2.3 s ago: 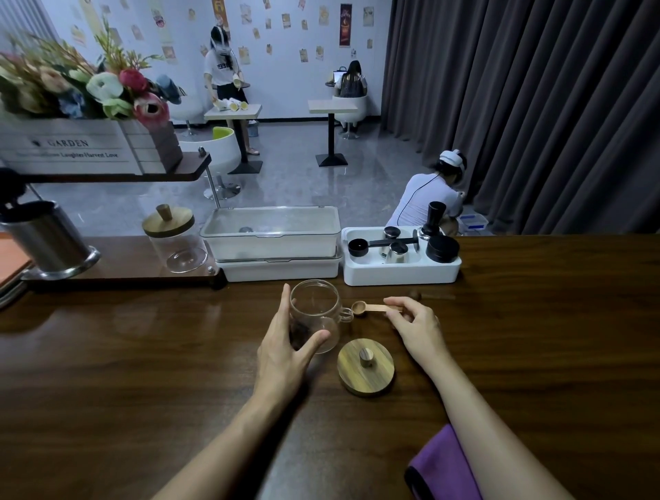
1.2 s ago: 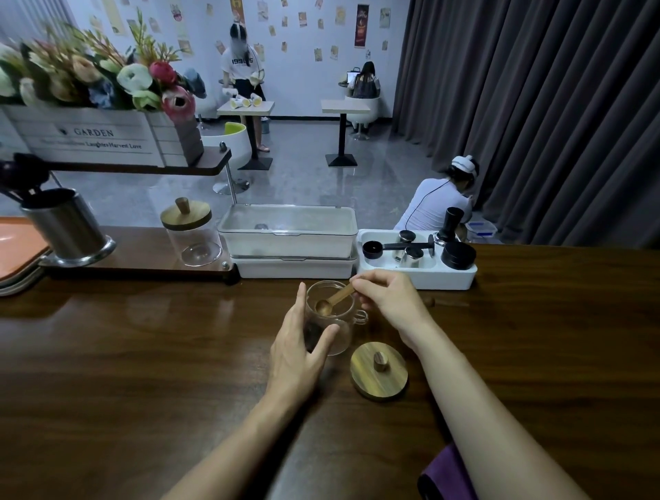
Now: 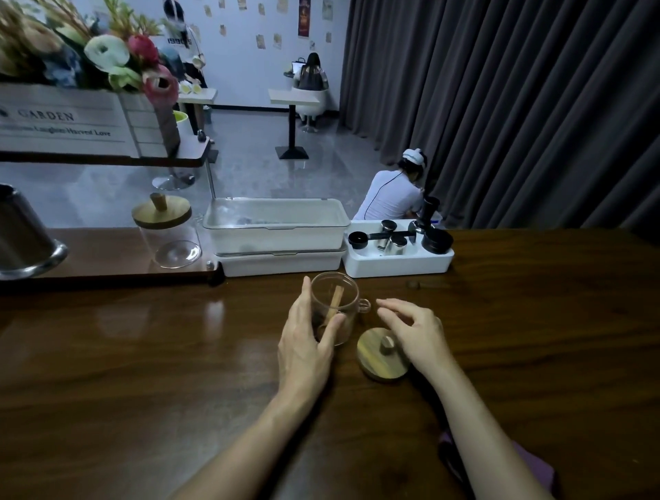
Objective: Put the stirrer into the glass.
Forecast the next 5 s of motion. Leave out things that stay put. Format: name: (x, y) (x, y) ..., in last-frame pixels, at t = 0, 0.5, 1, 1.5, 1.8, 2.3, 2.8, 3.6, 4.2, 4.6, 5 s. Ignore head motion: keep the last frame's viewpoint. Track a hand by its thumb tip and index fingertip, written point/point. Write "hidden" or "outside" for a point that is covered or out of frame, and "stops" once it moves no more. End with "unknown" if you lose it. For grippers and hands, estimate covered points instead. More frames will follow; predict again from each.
clear glass jar with handle: (335, 308) (334, 311) (336, 316) (333, 318) (335, 318) (339, 322) (337, 323) (279, 339) (54, 321) (60, 264) (94, 249)
round wooden lid with knob: (383, 353) (383, 352) (350, 277) (335, 287) (337, 287) (339, 289) (338, 292) (279, 302) (32, 281) (39, 226) (80, 216)
left hand: (339, 313)/(304, 276) (340, 315)/(305, 277) (344, 316)/(309, 278) (345, 315)/(305, 278) (344, 313)/(301, 275) (333, 292)/(324, 270) (333, 297)/(328, 275) (278, 332)/(248, 289) (23, 314)/(7, 278) (36, 254)/(16, 216) (63, 238)/(47, 206)
right hand: (380, 308)/(377, 298) (381, 350)/(380, 333) (350, 277)/(348, 267) (335, 285)/(332, 275) (337, 286)/(334, 273) (343, 293)/(342, 270) (344, 294)/(344, 273) (288, 333)/(297, 304) (28, 317)/(53, 281) (48, 251)/(81, 224) (91, 247)/(117, 218)

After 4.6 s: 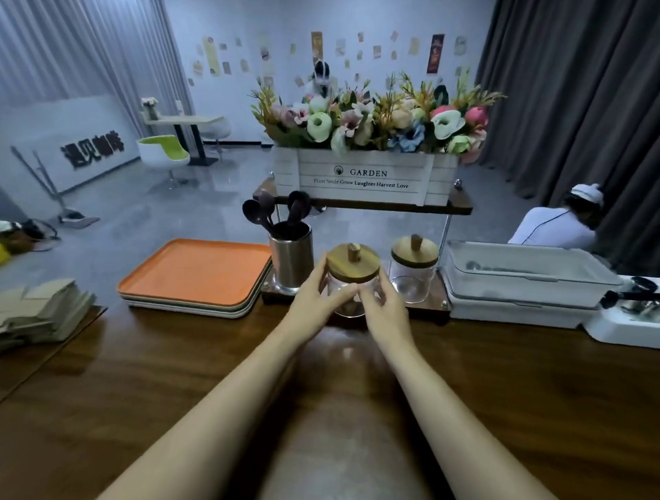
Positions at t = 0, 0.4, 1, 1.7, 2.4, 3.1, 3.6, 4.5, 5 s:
clear glass jar with handle: (352, 292) (351, 278) (346, 274) stops
round wooden lid with knob: (353, 261) (351, 251) (347, 246) stops
clear glass jar with handle: (411, 278) (411, 278) (411, 278) (410, 280) (405, 291) (457, 349) (634, 435) outside (653, 404)
round wooden lid with knob: (415, 250) (415, 250) (415, 250) (415, 251) (411, 260) (467, 313) (651, 393) outside (659, 365)
left hand: (361, 286)/(355, 254) (354, 270)/(328, 240) (345, 267)/(337, 244) (422, 269)/(393, 240) (410, 276)/(392, 248) (465, 342)/(442, 297) outside/(616, 373) outside outside
right hand: (357, 282)/(368, 259) (358, 278)/(372, 253) (359, 279)/(370, 254) (422, 277)/(443, 252) (430, 278)/(436, 256) (499, 346)/(503, 315) outside outside outside

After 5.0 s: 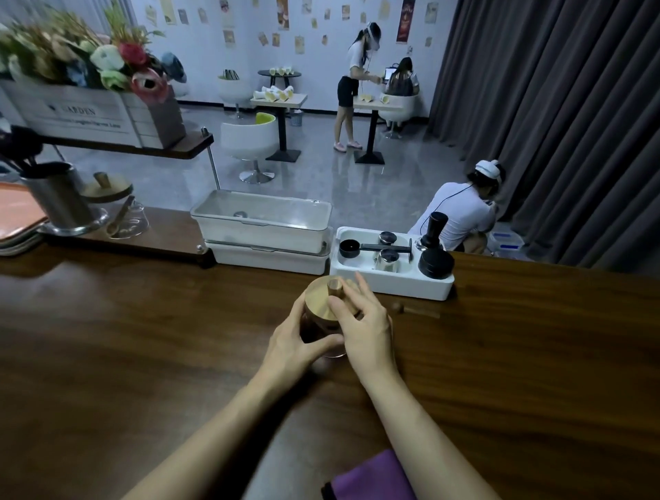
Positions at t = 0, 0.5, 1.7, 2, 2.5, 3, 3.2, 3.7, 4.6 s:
clear glass jar with handle: (330, 333) (329, 326) (333, 313) stops
round wooden lid with knob: (331, 299) (331, 292) (403, 343) (392, 349) stops
small wooden spoon: (414, 310) (414, 310) (414, 310) (414, 310) (414, 310) (413, 312) (413, 313) (403, 314) (395, 302)
left hand: (344, 338)/(324, 290) (344, 333)/(319, 285) stops
right hand: (331, 300)/(337, 279) (326, 290)/(328, 276) (402, 339)/(407, 324) (389, 345)/(394, 330) (433, 319)/(438, 302) (436, 319)/(434, 314) (435, 322)/(434, 317) (426, 317)/(423, 304) (416, 312)/(416, 304)

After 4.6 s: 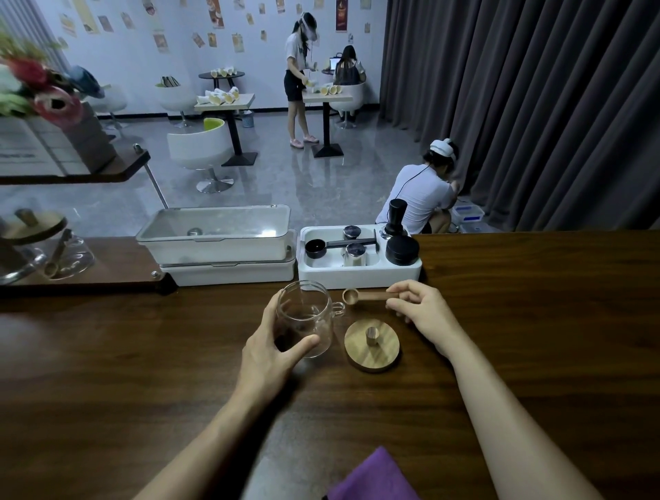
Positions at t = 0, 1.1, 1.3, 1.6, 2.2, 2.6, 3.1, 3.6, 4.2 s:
clear glass jar with handle: (306, 320) (308, 320) (309, 320) (308, 319) (308, 320) (307, 322) (308, 331) (308, 333) (296, 337)
round wooden lid with knob: (372, 344) (372, 344) (372, 344) (372, 344) (371, 341) (336, 286) (304, 296) (306, 303) (289, 305)
small wooden spoon: (367, 296) (310, 314) (309, 316) (309, 316) (309, 316) (309, 316) hidden hidden hidden
left hand: (318, 342)/(288, 289) (319, 341)/(281, 283) (320, 342)/(284, 285) (319, 343)/(284, 287) (320, 344)/(284, 287) (320, 342)/(282, 285) (292, 304)/(286, 274) (296, 311)/(295, 283) (287, 331)/(261, 291)
right hand: (389, 303)/(387, 295) (311, 299)/(301, 296) (319, 296)/(307, 285) (366, 318)/(368, 296) (367, 341)/(369, 323) (334, 286)/(335, 271) (302, 297)/(303, 279) (312, 301)/(313, 281) (302, 327)/(308, 301)

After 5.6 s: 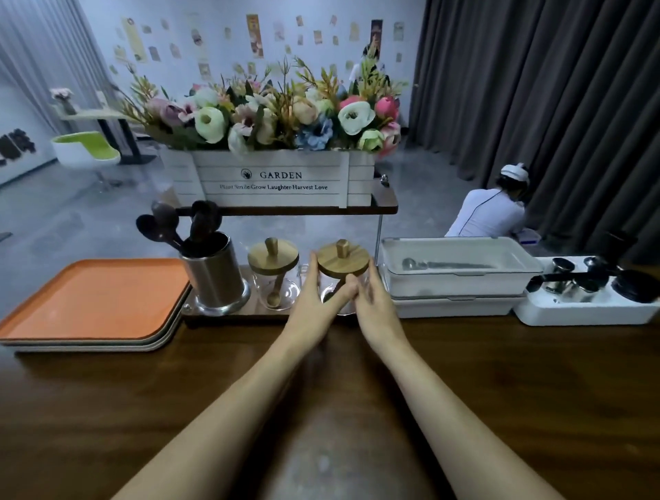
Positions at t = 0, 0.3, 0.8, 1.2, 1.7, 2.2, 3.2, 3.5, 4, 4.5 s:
folded purple cloth: outside outside outside outside outside outside (583, 454) (499, 374) (466, 333) (467, 335)
left hand: (361, 279)/(321, 246) (357, 272)/(333, 240) (346, 271)/(321, 244) (336, 314)/(319, 283) (492, 439)/(466, 377) outside outside/(543, 449) (508, 411)/(477, 365) (466, 361)/(450, 323) (469, 366)/(450, 327)
right hand: (348, 271)/(367, 251) (345, 271)/(370, 248) (344, 284)/(364, 257) (368, 318)/(379, 281) (546, 449)/(543, 406) outside outside/(594, 435) (531, 410)/(505, 360) (488, 361)/(476, 323) (477, 359)/(476, 325)

